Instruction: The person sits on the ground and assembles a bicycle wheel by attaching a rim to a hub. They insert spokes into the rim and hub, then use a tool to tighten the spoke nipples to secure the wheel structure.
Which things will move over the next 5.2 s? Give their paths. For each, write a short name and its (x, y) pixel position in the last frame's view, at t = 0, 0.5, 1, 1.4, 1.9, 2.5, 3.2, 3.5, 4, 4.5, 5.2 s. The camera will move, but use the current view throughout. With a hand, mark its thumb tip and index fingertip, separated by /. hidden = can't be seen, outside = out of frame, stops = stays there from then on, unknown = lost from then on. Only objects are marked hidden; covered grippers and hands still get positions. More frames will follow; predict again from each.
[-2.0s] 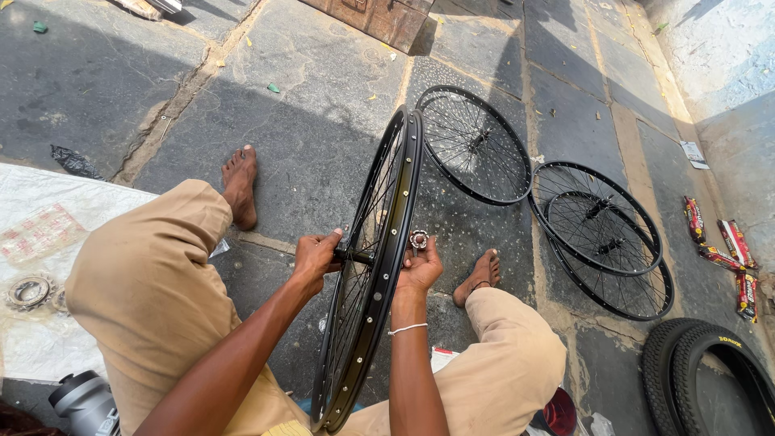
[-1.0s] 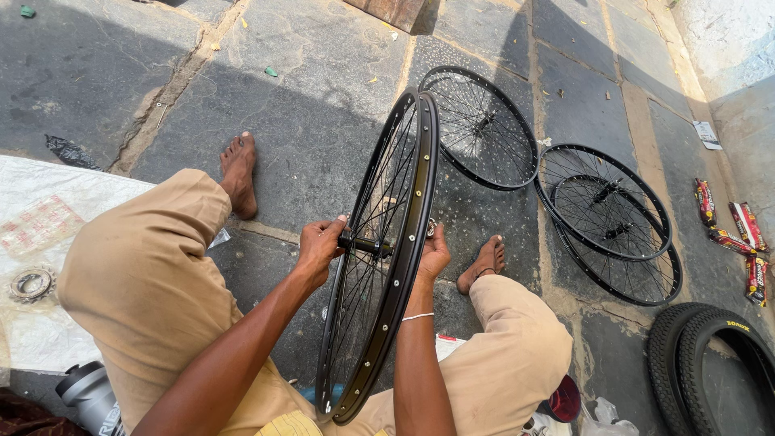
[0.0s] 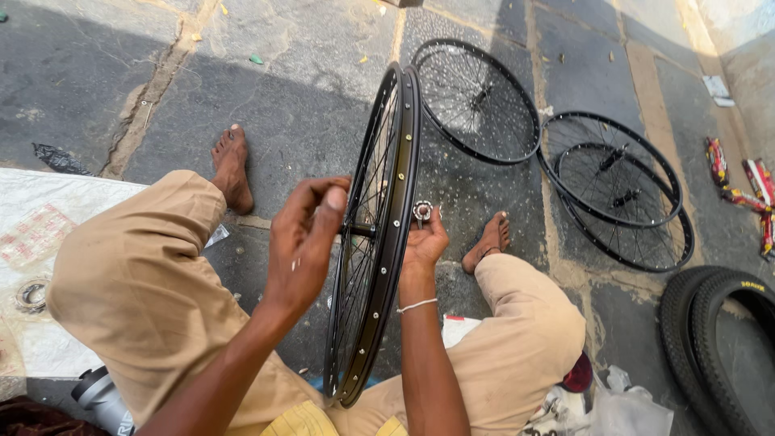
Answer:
black spoked bicycle wheel: (373, 233) (348, 139) (282, 68) (264, 54) (247, 65) stops
black spoked bicycle wheel: (477, 101) (477, 101) (477, 101) (477, 101) (477, 101) (420, 130) (407, 233) (408, 244) (400, 207) (393, 192) (369, 202)
round metal spoke wrench: (423, 211) (542, 217) hidden hidden hidden (518, 365) (507, 314) (378, 337) hidden hidden hidden
left hand: (334, 202)/(344, 197) (360, 85)/(332, 71) (210, 93)/(223, 107) (261, 113)/(257, 123) (426, 182)/(405, 195) (358, 161)/(342, 157) (400, 224)/(379, 209) (420, 213)/(381, 220) (376, 252)/(367, 215) (335, 287)/(320, 245) (294, 303)/(285, 280)
right hand: (438, 208)/(427, 212) (554, 222)/(541, 224) (499, 267)/(493, 267) (491, 248)/(490, 256) (485, 229)/(482, 238) (535, 340)/(517, 330) (505, 324)/(503, 321) (372, 331)/(384, 334) (354, 356)/(368, 349) (343, 350)/(355, 343) (384, 302)/(394, 307)

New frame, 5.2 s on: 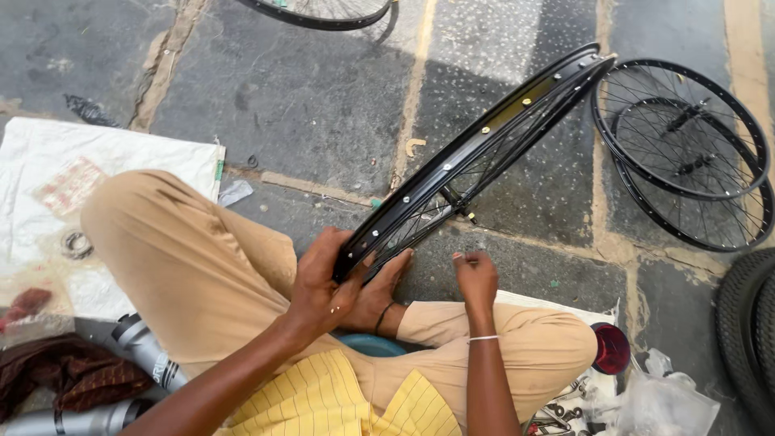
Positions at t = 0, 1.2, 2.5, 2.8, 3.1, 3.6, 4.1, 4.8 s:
black spoked bicycle wheel: (454, 182) (517, 164) (493, 155) (491, 159) (505, 153) (508, 163) (503, 168) (497, 160)
round metal spoke wrench: hidden (333, 227) (314, 231) (315, 234) (320, 231) (350, 224) (331, 248) (327, 246)
left hand: (364, 265)/(356, 242) (307, 224)/(304, 222) (289, 230)/(290, 228) (286, 230)/(287, 229) (291, 221)/(294, 220) (303, 186)/(313, 209) (303, 236)/(303, 238) (292, 238)/(294, 233)
right hand: (456, 253)/(465, 258) (342, 246)/(334, 220) (324, 238)/(324, 206) (325, 245)/(324, 214) (318, 253)/(319, 221) (333, 237)/(358, 224) (337, 261)/(338, 229) (333, 251)/(337, 231)

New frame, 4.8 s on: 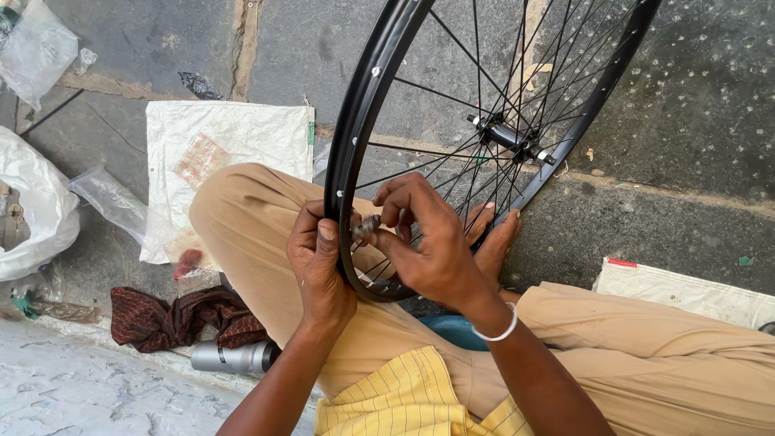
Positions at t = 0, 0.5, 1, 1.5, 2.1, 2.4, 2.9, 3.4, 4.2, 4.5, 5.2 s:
black spoked bicycle wheel: (499, 133) (503, 134) (498, 132) (502, 134) (517, 143) (515, 130) (511, 133) (510, 135) (503, 136) stops
round metal spoke wrench: (366, 226) (367, 226) (364, 221) (367, 222) (378, 239) (369, 233) (364, 240) (366, 231) (362, 232) stops
left hand: (324, 221)/(339, 208) (327, 217)/(343, 210) (328, 221)/(342, 212) (328, 221)/(340, 208) (345, 244)/(357, 244) (335, 236)/(340, 227) (327, 230)/(337, 223) (327, 233)/(338, 221) stops
right hand: (375, 231)/(377, 207) (367, 251)/(362, 211) (381, 232)/(375, 195) (370, 248)/(365, 202) (379, 249)/(381, 218) (382, 249)/(372, 224) (371, 245)/(365, 224) (376, 241)/(378, 208) (374, 247)/(361, 197) (378, 243)/(363, 187) (364, 240)/(363, 208)

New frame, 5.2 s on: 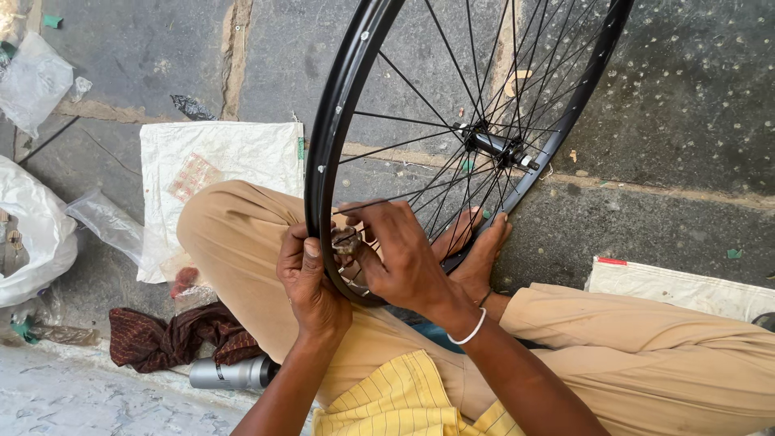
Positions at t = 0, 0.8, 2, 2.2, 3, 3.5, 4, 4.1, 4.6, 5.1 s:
black spoked bicycle wheel: (482, 140) (488, 144) (463, 143) (460, 142) (467, 141) (469, 141) (474, 140) (466, 143) (468, 136) (472, 141)
round metal spoke wrench: (345, 240) (391, 222) (345, 238) (334, 241) (340, 242) (343, 239) (343, 239) (352, 236) (328, 207) (329, 215)
left hand: (308, 242)/(320, 230) (318, 231)/(339, 205) (308, 236)/(326, 230) (305, 233)/(323, 229) (308, 233)/(322, 226) (308, 236)/(323, 231) (304, 234)/(316, 214) (295, 219)/(330, 218) (294, 213)/(304, 206) (295, 214)/(304, 206)
right hand: (350, 246)/(347, 214) (390, 247)/(399, 221) (350, 250)/(345, 202) (338, 262)/(336, 238) (345, 249)/(347, 213) (354, 254)/(340, 213) (349, 264)/(345, 233) (357, 245)/(360, 227) (347, 242)/(336, 188) (329, 237)/(322, 198)

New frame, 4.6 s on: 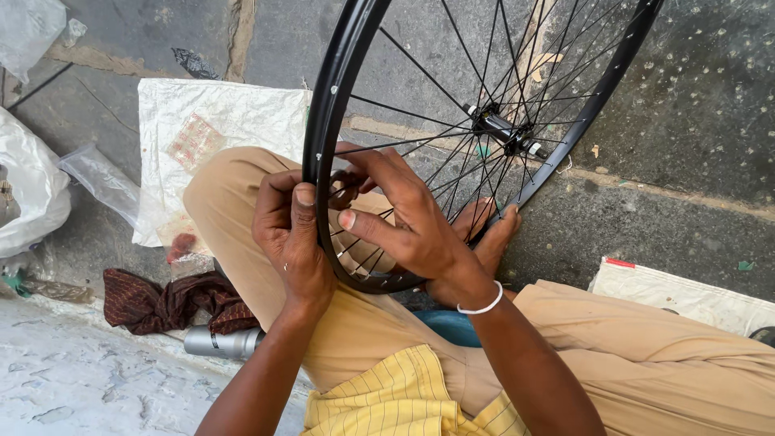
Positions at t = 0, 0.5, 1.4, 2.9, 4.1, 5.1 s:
round metal spoke wrench: (339, 189) (340, 197) (338, 197) (356, 215) (348, 218) (344, 222)
left hand: (304, 192)/(314, 186) (304, 194)/(314, 186) (303, 194)/(314, 189) (314, 212)/(343, 220) (309, 215)/(325, 205) (297, 202)/(322, 195)
right hand: (356, 227)/(348, 169) (338, 220)/(333, 179) (347, 211)/(337, 160) (357, 242)/(357, 196) (355, 243)/(348, 206) (346, 242)/(353, 213)

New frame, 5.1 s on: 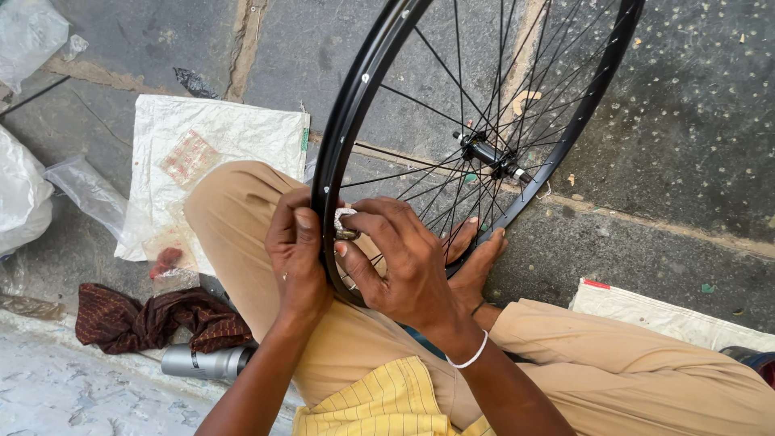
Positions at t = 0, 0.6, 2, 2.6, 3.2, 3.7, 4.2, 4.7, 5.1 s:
black spoked bicycle wheel: (482, 150) (499, 144) (489, 146) (487, 146) (487, 144) (496, 144) (487, 142) stops
round metal spoke wrench: (346, 224) (373, 207) (348, 222) (350, 225) (345, 229) (405, 202) (353, 230) (351, 239) (356, 237)
left hand: (301, 204)/(324, 199) (325, 211)/(346, 224) (316, 223)/(325, 212) (317, 224)/(324, 212) (316, 223)/(324, 211) (320, 207)/(344, 222) (318, 227)/(331, 226) stops
right hand: (347, 243)/(356, 215) (377, 229)/(384, 196) (354, 249)/(347, 212) (352, 234)/(353, 194) (349, 254)/(344, 212) (395, 228)/(410, 199) (366, 245)/(363, 229) (354, 261)/(351, 219) (357, 258)/(356, 232)

